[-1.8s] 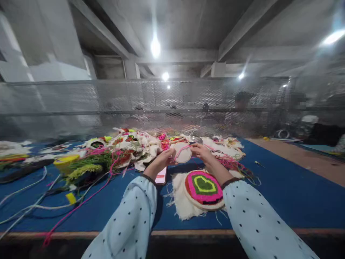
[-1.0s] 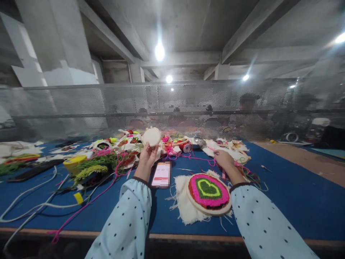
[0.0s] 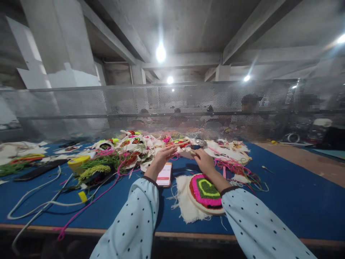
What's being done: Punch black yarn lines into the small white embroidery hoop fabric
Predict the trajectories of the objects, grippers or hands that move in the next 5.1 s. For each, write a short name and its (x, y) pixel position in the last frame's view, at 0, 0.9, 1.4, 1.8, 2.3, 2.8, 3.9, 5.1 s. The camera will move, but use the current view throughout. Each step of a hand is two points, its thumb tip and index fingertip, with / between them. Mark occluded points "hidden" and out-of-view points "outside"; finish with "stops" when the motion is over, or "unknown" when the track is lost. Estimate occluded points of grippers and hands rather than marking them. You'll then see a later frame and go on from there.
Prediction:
small white embroidery hoop: (186, 154) (185, 157) (186, 154) (211, 148) (201, 150) (184, 152) (183, 153) (189, 155)
pink yarn strand: hidden (174, 158) (180, 156) (189, 158) (186, 157) hidden hidden hidden
left hand: (174, 149)/(176, 146) (171, 159)/(170, 162) (176, 148)/(175, 149) (154, 142)/(151, 146) (178, 155)/(178, 158) (183, 155)/(183, 154) (180, 153)/(179, 153) (176, 154)/(174, 155)
right hand: (195, 155)/(192, 155) (191, 159)/(188, 157) (192, 157)/(186, 154) (215, 148)/(214, 150) (207, 147)/(208, 152) unknown

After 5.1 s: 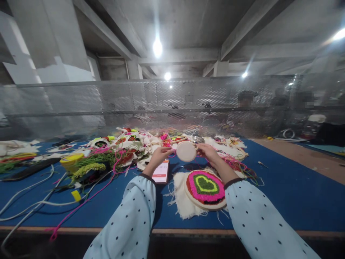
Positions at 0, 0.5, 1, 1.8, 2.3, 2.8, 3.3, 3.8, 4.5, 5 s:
small white embroidery hoop: (186, 151) (201, 142) (198, 144) (161, 146) (163, 149) (165, 150) (171, 151) (172, 153) (169, 152) (164, 150)
left hand: (173, 151)/(171, 152) (171, 166)/(161, 154) (172, 157)/(163, 150) (160, 148)/(160, 146) (165, 151)/(163, 149) (169, 156)/(167, 151) (173, 156)/(171, 151) (172, 155)/(170, 153) (168, 153)/(166, 152) (160, 152)/(160, 149)
right hand: (195, 144)/(195, 146) (211, 140)/(211, 141) (207, 141)/(207, 142) (216, 157)/(213, 154) (218, 152)/(216, 151) (223, 156)/(221, 155) (247, 146)/(245, 141) (247, 149)/(246, 146) unknown

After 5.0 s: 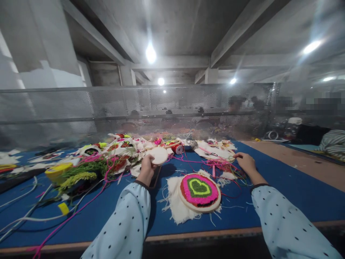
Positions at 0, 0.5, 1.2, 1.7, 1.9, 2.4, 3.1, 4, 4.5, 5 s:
small white embroidery hoop: (158, 155) (118, 158) (180, 158) (181, 162) (175, 156) (161, 151) (159, 158) (166, 161) (169, 163) (175, 164)
thin metal needle threader: (178, 171) (178, 171) (178, 171) (178, 171) (178, 171) (178, 171) (193, 151) (195, 145) (183, 152) (179, 160)
left hand: (155, 158)/(154, 155) (114, 153)/(116, 157) (177, 159)/(177, 159) (176, 164)/(175, 165) (169, 159)/(170, 160) (158, 155)/(157, 156) (162, 156)/(160, 158) (162, 163)/(162, 160) (166, 166)/(165, 159) (173, 168)/(174, 158)
right hand: (238, 158)/(234, 157) (235, 159)/(231, 159) (201, 151)/(199, 148) (187, 163)/(188, 158) (186, 163)/(188, 158) (188, 171)/(190, 174) (194, 148)/(194, 151) (205, 149)/(197, 144) (191, 152)/(186, 150) (183, 161)/(179, 162)

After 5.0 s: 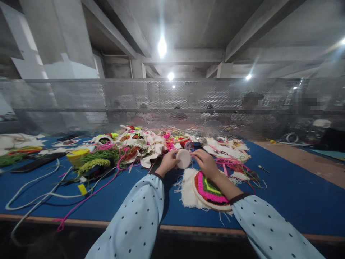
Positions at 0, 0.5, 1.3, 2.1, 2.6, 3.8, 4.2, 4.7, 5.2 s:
small white embroidery hoop: (183, 158) (181, 159) (187, 161) (186, 161) (186, 162) (188, 161) stops
left hand: (181, 162)/(182, 152) (177, 161)/(178, 152) (183, 162)/(186, 152) (181, 163)/(183, 155) (181, 163)/(182, 160) (186, 164)/(190, 155) (185, 163)/(188, 155) (186, 163)/(188, 156) (188, 163)/(190, 155)
right hand: (192, 156)/(188, 157) (195, 153)/(192, 156) (193, 153)/(190, 156) (197, 152)/(193, 153) (193, 157)/(190, 157) (200, 148)/(196, 151) (196, 151)/(193, 153) (193, 152)/(193, 152) (191, 152)/(192, 152)

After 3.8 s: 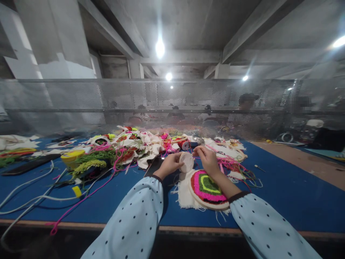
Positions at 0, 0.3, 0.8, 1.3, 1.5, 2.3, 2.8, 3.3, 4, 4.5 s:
thin metal needle threader: (191, 152) (188, 152) (188, 153) hidden hidden hidden (200, 148) hidden hidden hidden
left hand: (183, 164)/(188, 155) (182, 163)/(186, 156) (184, 163)/(186, 156) (186, 164)/(188, 155) (187, 163)/(188, 155) (190, 163)/(190, 154) (178, 162)/(177, 159) (188, 162)/(189, 157) (185, 162)/(188, 157) (181, 160)/(184, 156)
right hand: (197, 149)/(194, 152) (193, 151)/(190, 153) (190, 152)/(190, 153) (189, 152)/(190, 152) (191, 150)/(189, 151) (190, 159)/(188, 161) (202, 147)/(204, 147) (192, 162)/(190, 163) (190, 162)/(189, 164) (193, 162)/(192, 164)

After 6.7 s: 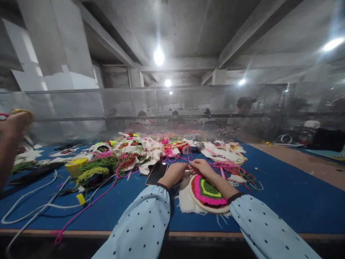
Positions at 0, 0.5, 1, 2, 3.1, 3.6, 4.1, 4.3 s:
thin metal needle threader: (189, 165) (188, 165) (188, 164) (194, 159) (206, 154) (211, 152) hidden hidden
left hand: (185, 171)/(187, 171) (183, 171)/(188, 172) (184, 169)/(187, 170) (179, 162)/(180, 163) (171, 161)/(173, 163) (157, 159)/(157, 158) (129, 160)/(133, 152) (130, 157)/(132, 151)
right hand: (187, 162)/(191, 166) (187, 162)/(191, 166) (187, 162)/(191, 166) (196, 152)/(198, 158) (206, 152)/(209, 156) (212, 148)/(215, 151) stops

